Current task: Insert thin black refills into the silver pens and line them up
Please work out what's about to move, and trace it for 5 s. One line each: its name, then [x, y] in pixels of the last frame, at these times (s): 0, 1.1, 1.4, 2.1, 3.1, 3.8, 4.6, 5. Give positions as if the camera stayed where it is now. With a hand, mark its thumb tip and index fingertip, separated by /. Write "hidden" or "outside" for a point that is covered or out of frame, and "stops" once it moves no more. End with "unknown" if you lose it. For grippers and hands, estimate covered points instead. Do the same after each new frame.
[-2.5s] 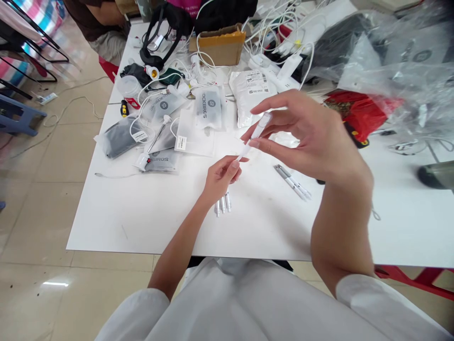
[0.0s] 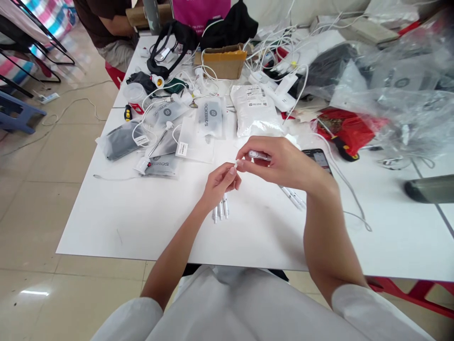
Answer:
silver pen with grey grip: [255, 155] [272, 170] [260, 173] [251, 178] [244, 182] [240, 184] [237, 173] [227, 162]
left hand: [235, 168]/[241, 175] [256, 184]/[260, 188] [255, 182]/[258, 187] [247, 181]/[249, 179] [242, 181]/[244, 180] [237, 184]/[239, 185] [234, 178]/[235, 175] [224, 169]/[230, 168]
right hand: [238, 165]/[240, 166] [289, 152]/[273, 157] [269, 157]/[258, 161] [256, 176]/[263, 174] [249, 182]/[247, 184] [245, 186]/[242, 187] [284, 182]/[292, 170] [304, 191]/[327, 182]

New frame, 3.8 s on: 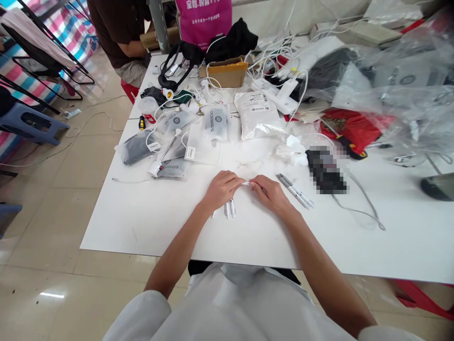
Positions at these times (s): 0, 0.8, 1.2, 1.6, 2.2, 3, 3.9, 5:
silver pen with grey grip: [245, 184] [242, 173] [232, 162] [233, 165] [226, 163] [245, 179] [271, 173] [288, 188]
left hand: [243, 183]/[245, 184] [239, 177]/[241, 175] [230, 168]/[235, 168] [228, 168]/[237, 169] [224, 164]/[235, 168] [245, 181]/[245, 185] [245, 180]/[245, 174] [222, 168]/[221, 167]
right hand: [251, 185]/[248, 187] [289, 181]/[297, 169] [311, 190]/[334, 180] [311, 190]/[336, 181] [307, 187]/[326, 174] [292, 193]/[304, 178] [277, 166]/[275, 169] [318, 164]/[299, 183]

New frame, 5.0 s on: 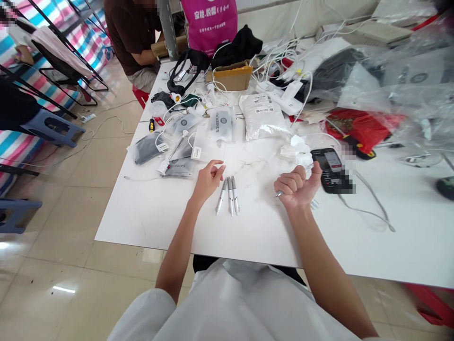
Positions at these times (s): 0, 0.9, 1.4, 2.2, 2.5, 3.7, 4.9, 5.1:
silver pen with grey grip: [292, 187] [302, 193] [255, 192] [244, 188] [223, 189] hidden [292, 175] [238, 193]
silver pen with grey grip: [221, 196] [228, 196] [230, 195] [230, 189] [237, 190] [283, 197] [205, 200] [211, 202]
left hand: [227, 167]/[226, 166] [230, 199]/[230, 189] [234, 197]/[234, 188] [230, 197]/[231, 191] [216, 191]/[219, 186] [283, 197]/[286, 198] [198, 199]/[207, 210] [224, 216]/[221, 220]
right hand: [321, 163]/[303, 182] [327, 168]/[309, 189] [251, 201]/[246, 184] [235, 206]/[238, 181] [220, 206]/[220, 182] unknown

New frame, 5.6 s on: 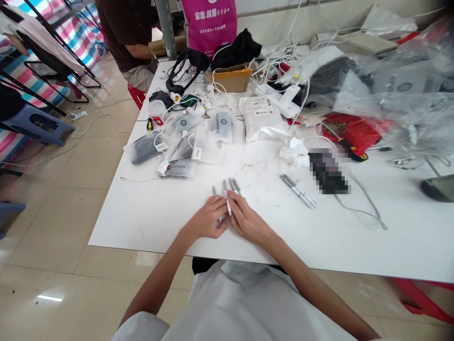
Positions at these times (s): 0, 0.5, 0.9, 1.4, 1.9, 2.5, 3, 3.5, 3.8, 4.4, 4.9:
silver pen with grey grip: [228, 199] [232, 193] [242, 189] [240, 190] [246, 198] stops
silver pen with grey grip: [217, 206] [225, 196] [239, 189] [237, 189] [242, 199] stops
silver pen with grey grip: [234, 189] [234, 189] [246, 192] [243, 189] [252, 197] stops
silver pen with grey grip: [238, 189] [238, 189] [238, 189] [247, 189] [256, 196] stops
silver pen with grey grip: [296, 192] [296, 192] [296, 192] [296, 192] [297, 202] [282, 234] [284, 261] [278, 182] [260, 183] [263, 181] [264, 183]
left hand: [226, 220]/[230, 217] [241, 225]/[238, 197] [251, 215]/[250, 191] [270, 215]/[266, 196] [293, 196]/[298, 196] [297, 216]/[289, 213] [296, 264]/[278, 245] [270, 190]/[280, 184] [261, 186]/[260, 182] [259, 179]/[249, 171] [259, 181]/[256, 168]
right hand: [232, 214]/[224, 194] [277, 201]/[288, 182] [314, 190]/[341, 180] [316, 190]/[338, 181] [317, 190]/[335, 181] [318, 190]/[338, 180] [313, 190]/[329, 180] [300, 192]/[307, 183] [263, 182]/[259, 188] [264, 182]/[261, 192] [263, 182]/[259, 189]

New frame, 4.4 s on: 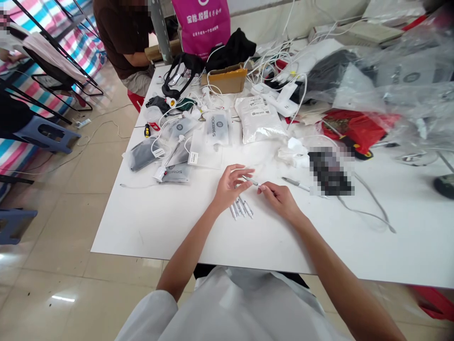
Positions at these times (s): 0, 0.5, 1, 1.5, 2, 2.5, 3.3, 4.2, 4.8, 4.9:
silver pen with grey grip: [258, 186] [261, 189] [253, 187] [240, 179] [241, 177] [233, 173] [234, 183] [230, 180] [233, 181] [234, 181]
left hand: [255, 183]/[244, 175] [255, 186]/[251, 172] [254, 180]/[243, 182] [246, 173]/[242, 177] [244, 172]/[241, 175] [232, 166]/[231, 170] [241, 182]/[244, 180] stops
right hand: [261, 186]/[259, 196] [259, 186]/[256, 193] [256, 189]/[255, 184] [259, 187]/[255, 180] [261, 186]/[254, 181] [261, 185]/[257, 181] [261, 186]/[257, 183] [267, 183]/[262, 180] stops

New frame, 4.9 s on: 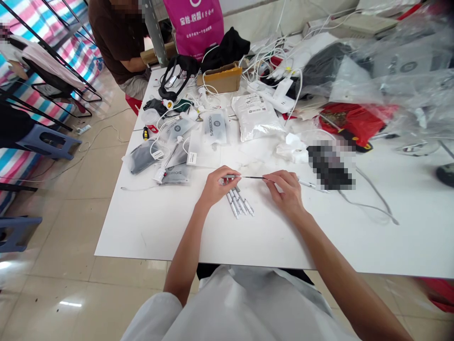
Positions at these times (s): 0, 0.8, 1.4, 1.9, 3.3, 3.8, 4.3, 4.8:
silver pen with grey grip: [230, 178] [231, 179] [234, 183] [250, 187] [248, 171] stops
left hand: [241, 178]/[241, 177] [243, 180]/[243, 178] [245, 184]/[245, 182] [251, 190]/[253, 187] [245, 176]/[244, 179] [242, 174]/[244, 180] [247, 177]/[250, 183] [246, 177]/[246, 182]
right hand: [267, 181]/[262, 179] [265, 180]/[261, 178] [261, 183]/[256, 181] [256, 190]/[250, 187] [311, 190]/[338, 177] [306, 185]/[331, 170] [307, 187]/[333, 170] [310, 185]/[331, 175]

